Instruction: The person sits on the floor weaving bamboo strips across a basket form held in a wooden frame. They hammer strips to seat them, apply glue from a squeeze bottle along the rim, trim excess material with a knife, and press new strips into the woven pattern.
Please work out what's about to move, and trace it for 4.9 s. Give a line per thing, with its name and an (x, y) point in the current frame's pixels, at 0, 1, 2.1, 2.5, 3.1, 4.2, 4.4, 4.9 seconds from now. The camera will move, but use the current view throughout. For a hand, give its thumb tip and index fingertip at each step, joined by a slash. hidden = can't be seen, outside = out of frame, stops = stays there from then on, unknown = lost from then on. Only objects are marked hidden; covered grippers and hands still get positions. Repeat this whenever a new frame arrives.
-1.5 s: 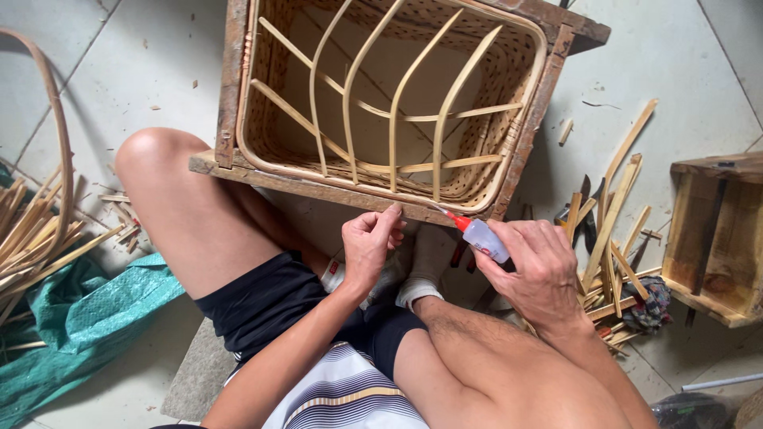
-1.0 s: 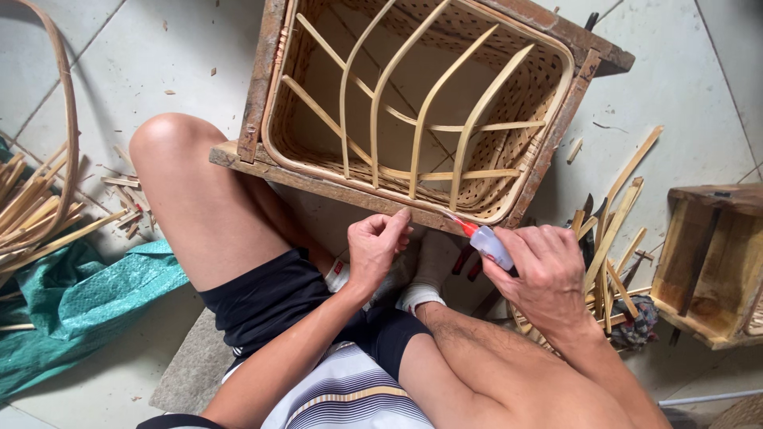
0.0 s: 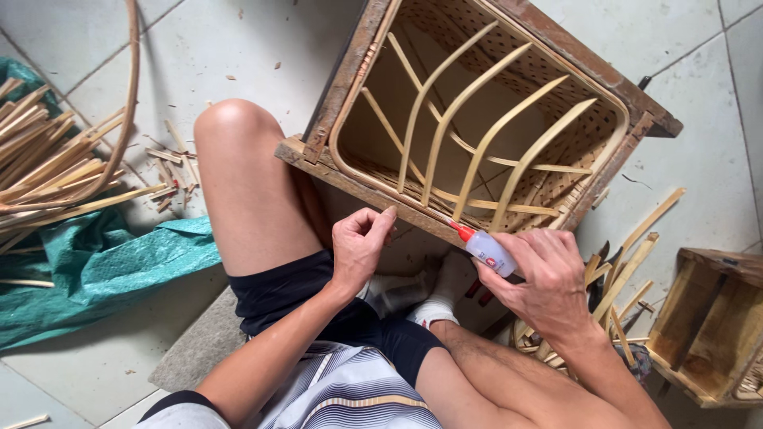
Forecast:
glue squeeze bottle with red cap: (486, 250) (439, 214) (394, 74) (384, 77) (427, 34) outside outside outside
left hand: (392, 211)/(391, 231) (371, 195)/(371, 207) (345, 173)/(348, 199) (345, 174)/(348, 201) (343, 177)/(348, 202) (342, 188)/(346, 208) stops
right hand: (482, 264)/(497, 236) (440, 228)/(448, 201) (421, 64)/(389, 42) (408, 74)/(377, 48) (448, 18)/outside outside outside outside

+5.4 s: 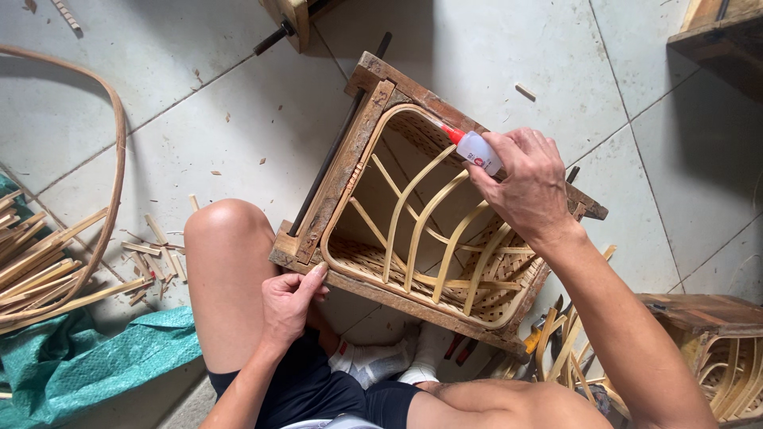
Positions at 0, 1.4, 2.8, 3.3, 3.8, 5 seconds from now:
woven bamboo basket in wooden frame: (429, 214) (431, 214) (412, 213) (404, 209) (410, 209) (413, 204)
glue squeeze bottle with red cap: (476, 150) (527, 185) (581, 235) (570, 274) (530, 291) (511, 338)
left hand: (320, 270)/(326, 283) (310, 274)/(316, 281) (282, 275)/(286, 280) (277, 271)/(287, 284) (347, 294)/(350, 297) (382, 308)/(383, 316)
right hand: (472, 168)/(485, 140) (524, 197)/(535, 175) (573, 246)/(594, 226) (560, 289)/(560, 280) (538, 294)/(522, 293) (522, 341)/(503, 335)

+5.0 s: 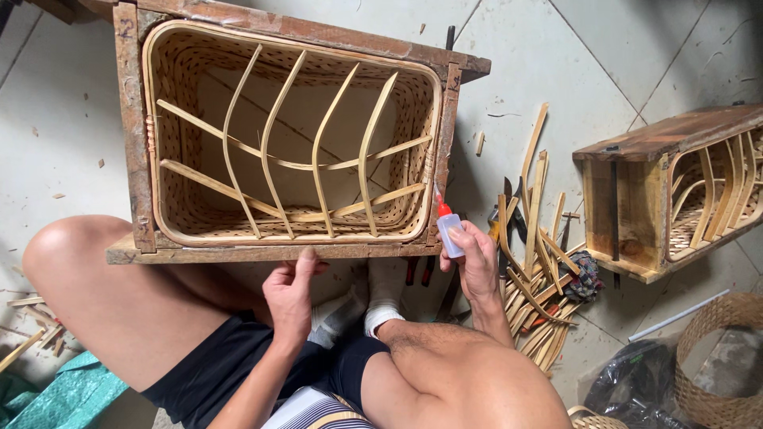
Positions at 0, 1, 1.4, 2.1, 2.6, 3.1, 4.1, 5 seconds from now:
woven bamboo basket in wooden frame: (293, 135) (302, 138) (302, 138) (313, 138) (316, 130) (316, 119) (307, 114) (302, 115)
glue squeeze bottle with red cap: (451, 232) (445, 265) (433, 256) (411, 249) (385, 244) (351, 237) (286, 222) (184, 129)
left hand: (305, 254)/(316, 262) (356, 250)/(362, 255) (361, 245)/(365, 253) (350, 243)/(357, 253) (325, 241)/(335, 251) (291, 237)/(303, 245) (245, 234)/(263, 242) (212, 219)/(233, 242)
right hand: (458, 231)/(445, 233) (438, 280)/(447, 256) (437, 268)/(439, 239) (417, 263)/(415, 233) (390, 256)/(387, 227) (355, 250)/(352, 222) (297, 235)/(288, 208) (209, 112)/(164, 104)

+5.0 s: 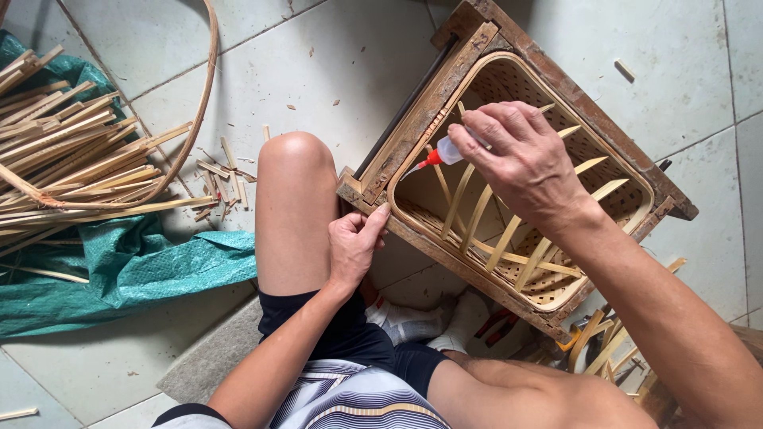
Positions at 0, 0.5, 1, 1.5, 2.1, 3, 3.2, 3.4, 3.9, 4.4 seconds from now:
woven bamboo basket in wooden frame: (515, 176) (508, 182) (508, 187) (495, 195) (489, 192) (485, 190) (488, 184) (497, 149) (508, 130) (529, 180)
glue squeeze bottle with red cap: (452, 149) (482, 113) (547, 69) (619, 114) (599, 160) (680, 269) (654, 271) (630, 270) (637, 271) (637, 271)
left hand: (384, 208)/(383, 234) (384, 210)/(385, 234) (378, 213)/(380, 234) (362, 222)/(366, 227) (357, 222)/(361, 229) (389, 237)/(362, 212) (403, 217)/(376, 194) (422, 152)/(376, 109) (409, 74)/(376, 46) outside/(489, 19)
right hand: (474, 145)/(454, 124) (507, 101)/(485, 86) (550, 64)/(552, 44) (600, 131)/(629, 96) (591, 178)/(620, 145) (664, 254)/(679, 254) (644, 248)/(662, 255) (623, 248)/(656, 256) (662, 218)/(636, 209) (658, 204)/(598, 198)

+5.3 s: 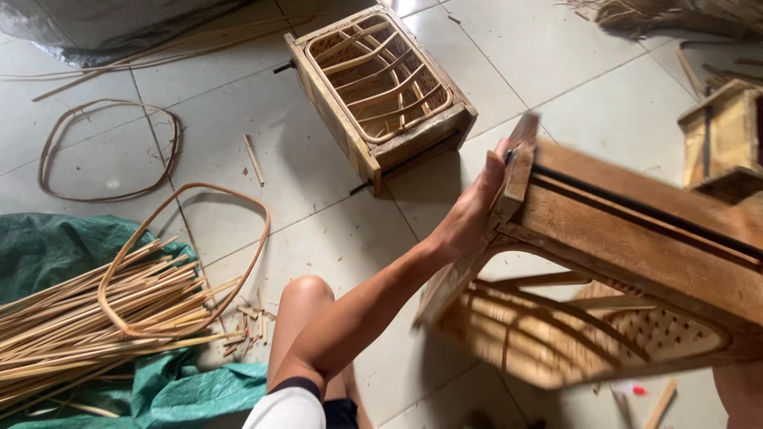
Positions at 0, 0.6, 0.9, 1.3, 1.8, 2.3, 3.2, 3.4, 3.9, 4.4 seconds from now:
woven bamboo basket in wooden frame: (602, 268) (549, 325) (521, 298) (513, 302) (507, 315) (495, 317) (499, 328) (505, 326) stops
left hand: (483, 168)/(503, 150) (444, 375)/(425, 308) (424, 347)/(411, 297) (390, 371)/(388, 342) outside/(488, 383) outside/(486, 395) outside/(516, 413) outside/(515, 419) outside/(536, 422) outside/(537, 424)
right hand: (742, 309)/(723, 281) (594, 384)/(594, 368) (515, 384)/(523, 370) outside outside outside outside outside outside outside

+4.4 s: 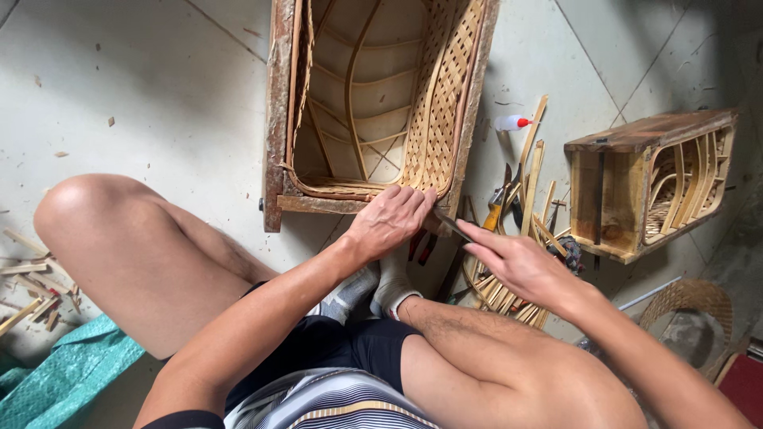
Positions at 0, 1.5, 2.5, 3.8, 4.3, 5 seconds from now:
woven bamboo basket in wooden frame: (376, 95) (386, 78) (371, 56) (370, 58) (373, 61) (380, 70)
knife with long wooden handle: (469, 238) (387, 242) (369, 212) outside outside outside
left hand: (413, 215)/(431, 185) (302, 168)/(275, 123) (323, 168)/(275, 112) (324, 171)/(306, 127) (322, 175)/(304, 129) (319, 157)/(308, 102)
right hand: (477, 245)/(468, 217) (354, 239)/(344, 199) (363, 225)/(340, 189) (359, 47)/(344, 16) (359, 48)/(345, 23) (345, 46)/(363, 22)

